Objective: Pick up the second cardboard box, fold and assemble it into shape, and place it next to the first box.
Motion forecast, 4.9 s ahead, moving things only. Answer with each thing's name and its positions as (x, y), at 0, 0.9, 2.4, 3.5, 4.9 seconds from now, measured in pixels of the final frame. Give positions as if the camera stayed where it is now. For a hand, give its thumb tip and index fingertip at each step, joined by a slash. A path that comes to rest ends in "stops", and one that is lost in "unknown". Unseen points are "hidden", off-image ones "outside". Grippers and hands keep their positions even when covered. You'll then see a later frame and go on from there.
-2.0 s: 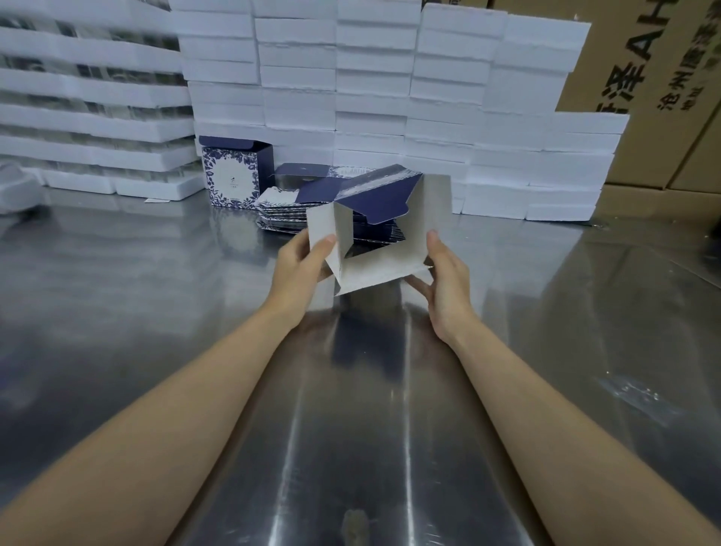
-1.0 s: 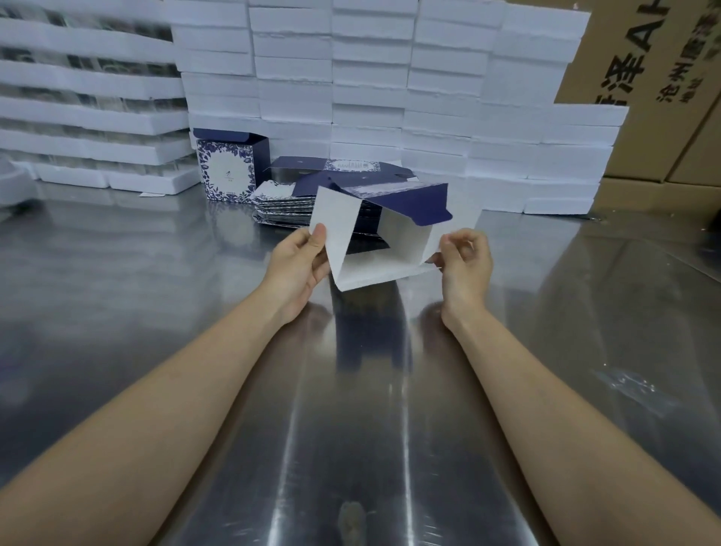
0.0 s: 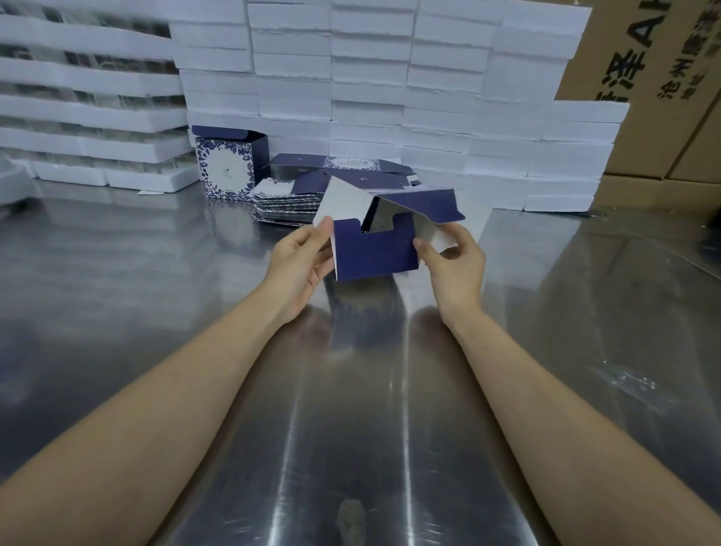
navy floral cardboard box: (383, 229) (376, 220) (364, 230) (373, 236) (372, 243)
left hand: (329, 219)/(338, 232) (333, 223)/(321, 240) (345, 236)/(350, 200) (342, 257)/(353, 230) (352, 245)/(339, 209)
right hand: (419, 239)/(432, 221) (424, 257)/(421, 182) (397, 264)/(387, 192) (398, 247)/(430, 190) (392, 246)/(406, 217)

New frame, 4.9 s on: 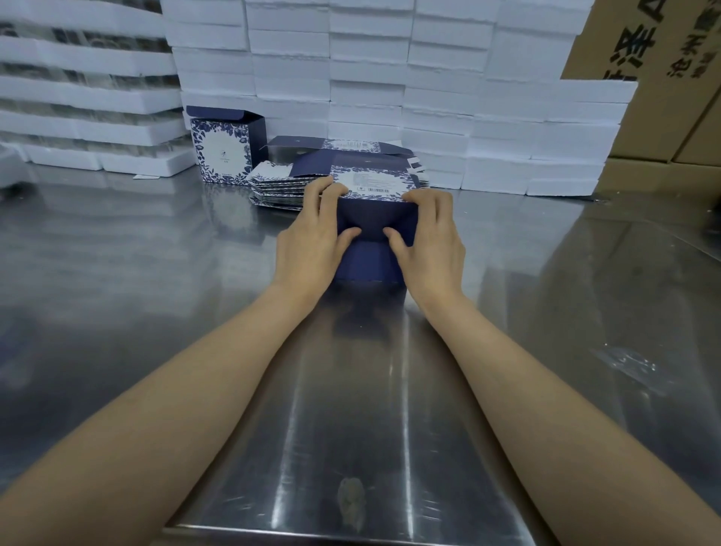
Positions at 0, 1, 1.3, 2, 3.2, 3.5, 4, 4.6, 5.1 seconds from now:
navy floral cardboard box: (372, 225) (374, 219) (374, 222) (393, 184) (363, 229) (369, 231) (368, 230) (372, 233) (403, 237)
left hand: (352, 228)/(338, 190) (330, 208)/(321, 178) (317, 202)/(331, 222) (320, 215)/(332, 189) (286, 184)/(302, 218) (305, 190)/(313, 208) (329, 228)/(296, 182) (322, 252)/(333, 197) (344, 249)/(350, 179)
right hand: (392, 229)/(406, 199) (418, 214)/(430, 183) (435, 209)/(411, 206) (413, 224)/(447, 176) (451, 193)/(429, 219) (462, 192)/(425, 208) (452, 197)/(437, 222) (415, 220)/(430, 181) (380, 225)/(366, 233)

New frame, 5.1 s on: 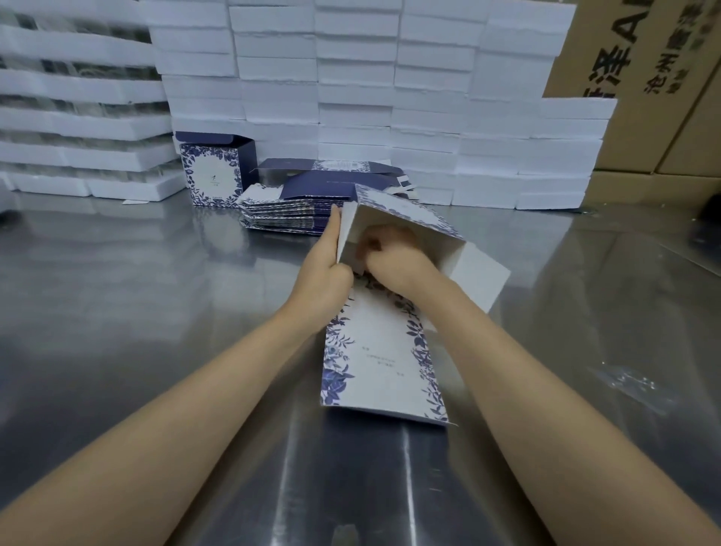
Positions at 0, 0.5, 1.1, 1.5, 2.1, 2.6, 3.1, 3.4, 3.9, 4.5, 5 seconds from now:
navy floral cardboard box: (394, 259) (403, 262) (345, 234) (353, 223) (360, 222) (365, 230) (354, 228) (350, 228) (346, 229) (315, 239) (365, 237)
left hand: (335, 273)/(339, 203) (340, 278)/(351, 207) (303, 262)/(303, 219) (311, 230)/(294, 219) (270, 218)/(268, 214) (324, 233)/(331, 227) (293, 233)/(302, 230) (309, 237)/(315, 232) (309, 236)/(320, 234) (258, 230)/(287, 235) (294, 215)/(322, 231)
right hand: (371, 247)/(357, 256) (371, 251)/(360, 250) (431, 257)/(410, 221) (403, 265)/(436, 209) (429, 250)/(443, 214) (414, 269)/(435, 222) (412, 276)/(414, 229) (406, 276)/(409, 234) (396, 267)/(387, 246) (368, 269)/(352, 246) (421, 231)/(425, 201)

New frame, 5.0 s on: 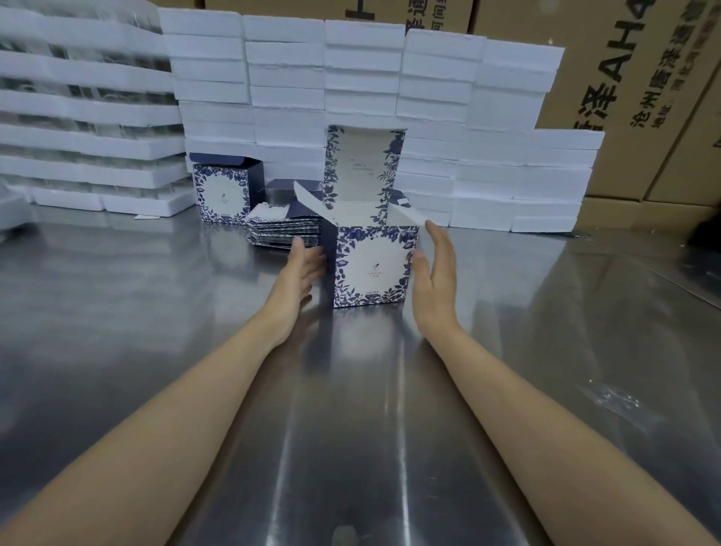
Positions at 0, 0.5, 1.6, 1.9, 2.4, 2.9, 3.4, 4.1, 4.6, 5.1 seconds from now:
navy floral cardboard box: (366, 257) (348, 260) (368, 278) (372, 287) (372, 286) (374, 283) (350, 292) (362, 276) (357, 271) (355, 265)
left hand: (301, 235)/(326, 250) (341, 239)/(295, 203) (320, 237)/(318, 209) (329, 235)/(342, 217) (335, 240)/(334, 254) (335, 237)/(335, 254) (291, 207)/(300, 251) (343, 250)/(317, 210) (344, 250)/(305, 208) (334, 250)/(331, 224)
right hand: (419, 252)/(424, 225) (389, 229)/(448, 208) (431, 171)/(401, 177) (401, 189)/(383, 194) (406, 240)/(389, 208) (420, 244)/(395, 207) (390, 247)/(362, 209) (393, 229)/(397, 196) (380, 208)/(373, 229) (376, 234)/(370, 222)

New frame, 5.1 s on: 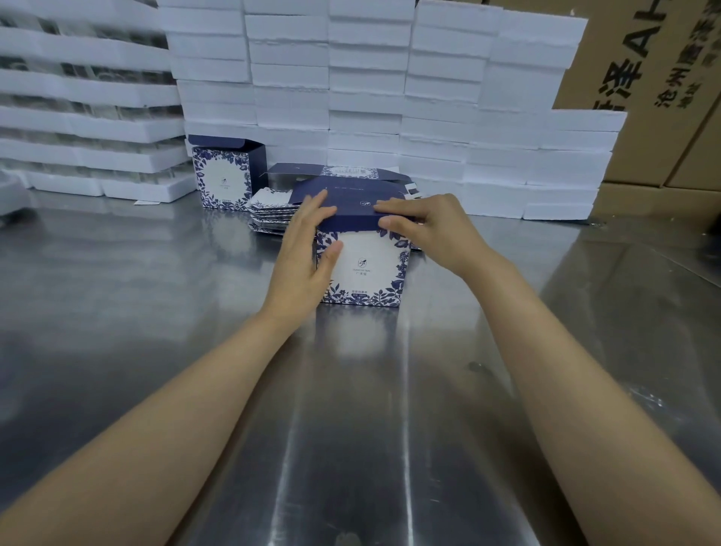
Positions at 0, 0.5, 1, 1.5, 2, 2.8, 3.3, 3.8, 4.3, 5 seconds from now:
navy floral cardboard box: (360, 253) (358, 255) (355, 265) (354, 275) (363, 285) (366, 285) (366, 276) (390, 284) (322, 235) (195, 200)
left hand: (338, 238)/(335, 209) (333, 209)/(339, 220) (344, 185)/(339, 204) (346, 214)/(346, 207) (352, 220)/(348, 214) (345, 207)/(337, 211) (296, 214)/(310, 215) (349, 289)/(332, 235) (343, 252)/(266, 216) (233, 218)/(149, 199)
right hand: (383, 221)/(376, 207) (380, 218)/(380, 211) (391, 190)/(378, 221) (371, 214)/(368, 210) (371, 216)/(376, 216) (371, 213)/(376, 214) (400, 196)/(397, 204) (417, 252)/(396, 264) (359, 272)/(365, 238) (328, 296)/(305, 283)

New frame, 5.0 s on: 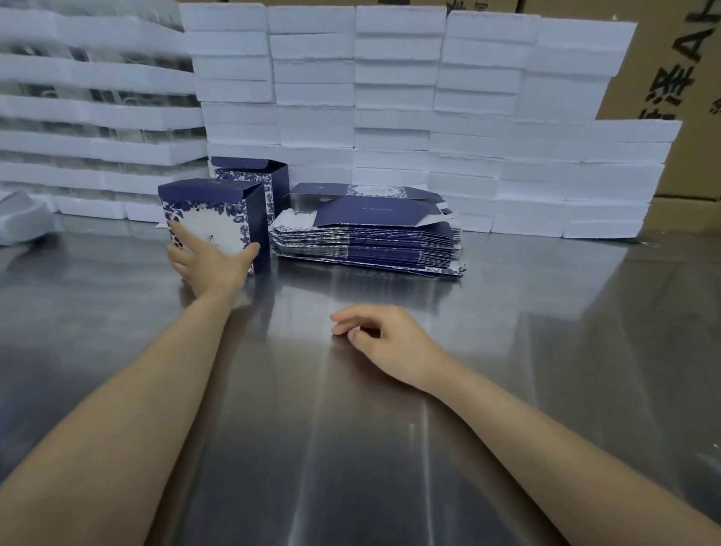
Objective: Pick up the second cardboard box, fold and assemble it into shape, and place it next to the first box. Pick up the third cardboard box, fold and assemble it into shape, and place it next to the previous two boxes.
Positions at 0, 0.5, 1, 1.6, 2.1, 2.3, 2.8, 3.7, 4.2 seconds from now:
navy floral cardboard box: (216, 225) (236, 213) stops
navy floral cardboard box: (366, 208) (366, 208) (366, 208) (366, 199) (306, 172) (386, 213) (422, 266) (429, 266) (442, 287)
left hand: (256, 243)/(169, 225) (264, 249)/(231, 230) (354, 264)/(346, 229) (343, 238)/(323, 208) (327, 235)/(289, 216) (299, 240)/(278, 226) (356, 261)/(376, 289) (367, 261)/(375, 246) (379, 287)/(384, 276)
right hand: (360, 333)/(334, 318) (359, 326)/(334, 324) (387, 260)/(380, 246) (392, 235)/(388, 207) (415, 267)/(408, 229) (461, 279)/(467, 248) (489, 255)/(458, 248) (464, 271)/(430, 275) (494, 284)/(474, 273)

